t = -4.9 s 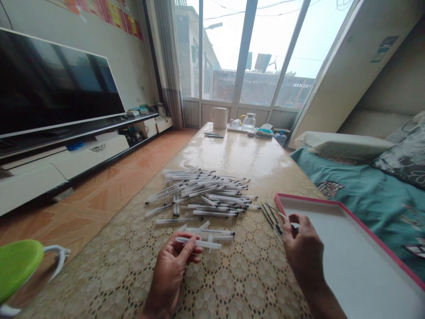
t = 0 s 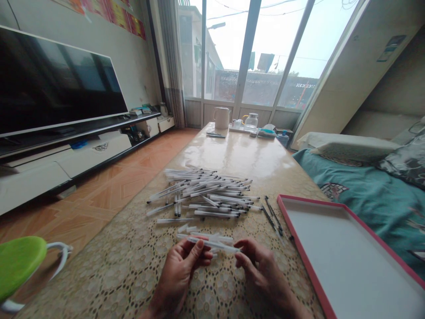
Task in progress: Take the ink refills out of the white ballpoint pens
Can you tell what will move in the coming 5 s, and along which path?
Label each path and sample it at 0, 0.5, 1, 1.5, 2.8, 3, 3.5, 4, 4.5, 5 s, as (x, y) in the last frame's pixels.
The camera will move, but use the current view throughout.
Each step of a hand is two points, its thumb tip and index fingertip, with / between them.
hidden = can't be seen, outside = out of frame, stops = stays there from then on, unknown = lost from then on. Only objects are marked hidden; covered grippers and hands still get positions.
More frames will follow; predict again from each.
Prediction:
white ballpoint pen: (214, 245) (213, 244) (214, 244) (213, 243) (212, 243) (213, 244) (213, 243) (200, 234) (213, 252) (215, 253)
thin black ink refill: hidden hidden hidden hidden hidden hidden (237, 250) (263, 222) (277, 220) (275, 218)
left hand: (207, 242)/(208, 241) (207, 242)/(208, 242) (208, 242)/(208, 241) (207, 241)/(207, 241) (205, 239)/(204, 239) (207, 240)/(207, 240) (206, 241)/(206, 240) (195, 234)/(193, 231) (213, 255)/(212, 249) (206, 247)/(203, 237)
right hand: (237, 253)/(236, 255) (240, 249)/(238, 262) (242, 248)/(241, 264) (240, 251)/(238, 258) (240, 249)/(242, 248) (237, 251)/(241, 253) (237, 249)/(243, 258) (286, 226)/(290, 231) (288, 231)/(288, 221) (244, 238)/(239, 235)

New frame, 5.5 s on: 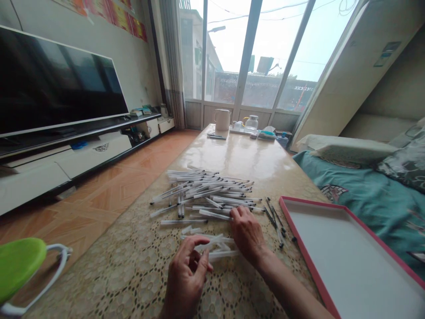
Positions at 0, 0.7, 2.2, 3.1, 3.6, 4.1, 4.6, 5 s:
white ballpoint pen: (219, 215) (230, 258) (231, 269) (251, 236) (227, 255) (223, 245) stops
left hand: (213, 251)/(211, 244) (218, 254)/(216, 253) (226, 262)/(220, 285) (218, 249)/(213, 232) (225, 255)/(227, 252) (212, 243)/(214, 241) stops
right hand: (237, 220)/(231, 220) (246, 266)/(245, 270) (237, 273)/(247, 285) (254, 247)/(253, 255) (237, 261)/(236, 267) (251, 249)/(250, 268) (248, 254)/(247, 262) (249, 250)/(250, 268)

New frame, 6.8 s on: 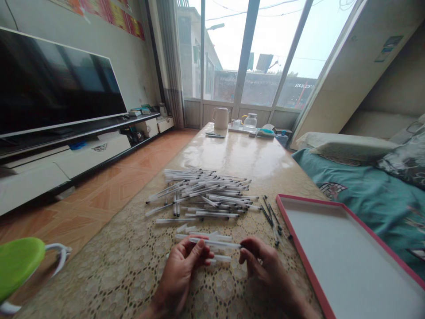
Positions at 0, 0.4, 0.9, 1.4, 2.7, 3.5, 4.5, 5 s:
white ballpoint pen: (215, 243) (215, 242) (210, 238) (202, 233) (216, 253) hidden hidden hidden
white ballpoint pen: (175, 221) (175, 221) (175, 221) (175, 221) (176, 220) (218, 264) (220, 263) (220, 269)
thin black ink refill: hidden hidden (242, 240) (252, 228) (272, 218) hidden hidden hidden
left hand: (207, 241)/(207, 240) (207, 241)/(205, 240) (203, 238)/(203, 237) (197, 237)/(196, 233) (173, 232)/(181, 225) (195, 262)/(199, 266) (211, 264)/(215, 265) (214, 271)/(207, 280)
right hand: (242, 249)/(240, 256) (245, 246)/(247, 245) (255, 237)/(255, 243) (271, 231)/(270, 235) (270, 244)/(260, 242) (232, 260)/(222, 261) (230, 267)/(230, 271) (226, 274)/(236, 280)

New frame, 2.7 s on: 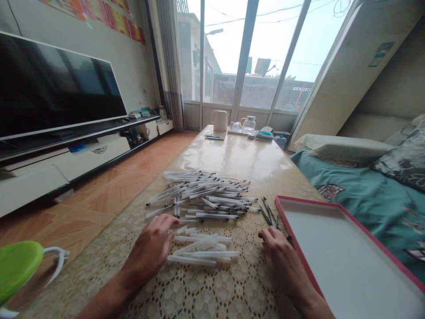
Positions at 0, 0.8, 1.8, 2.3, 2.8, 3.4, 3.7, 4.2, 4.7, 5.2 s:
white ballpoint pen: (177, 222) (218, 264) (220, 263) (220, 269) (251, 235) (224, 252) (219, 249) (215, 241) stops
left hand: (173, 233)/(181, 226) (195, 263)/(200, 267) (211, 265)/(215, 265) (214, 272)/(208, 281) (198, 239)/(194, 259) (221, 259)/(222, 249) (215, 247)/(217, 246) (207, 237)/(208, 236) (209, 240)/(209, 239) (210, 239)/(210, 239)
right hand: (269, 244)/(259, 243) (232, 261)/(222, 262) (229, 268)/(230, 272) (226, 275)/(236, 280) (254, 244)/(259, 256) (231, 257)/(232, 265) (236, 255)/(234, 260) (242, 249)/(242, 265) (240, 249)/(241, 262) (240, 249)/(240, 260)

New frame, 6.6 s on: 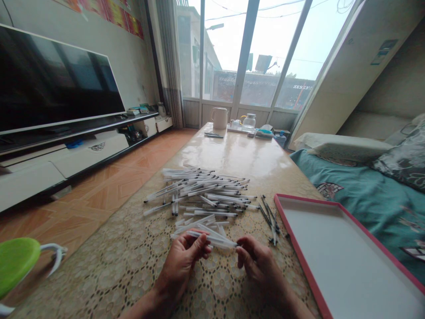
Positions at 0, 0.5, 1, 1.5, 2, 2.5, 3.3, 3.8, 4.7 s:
white ballpoint pen: (212, 238) (212, 237) (212, 238) (201, 232) (202, 229) hidden hidden hidden hidden
white ballpoint pen: (216, 214) (216, 214) (216, 214) (216, 214) (216, 214) (216, 214) (221, 243) (223, 258) (241, 240)
thin black ink refill: hidden hidden (237, 246) (274, 212) (264, 220) (259, 221) (252, 223) stops
left hand: (208, 237)/(208, 237) (206, 235)/(206, 235) (206, 236)/(206, 235) (198, 231)/(197, 231) (200, 231)/(185, 213) (206, 234)/(203, 232) (209, 239)/(208, 236) (220, 254)/(217, 266) (212, 236)/(212, 231)
right hand: (238, 247)/(237, 255) (239, 244)/(241, 248) (239, 246)/(241, 254) (290, 222)/(292, 224) (267, 227)/(264, 222) (242, 219)/(233, 215) (247, 248)/(241, 245) (231, 263)/(233, 268) (244, 246)/(245, 251)

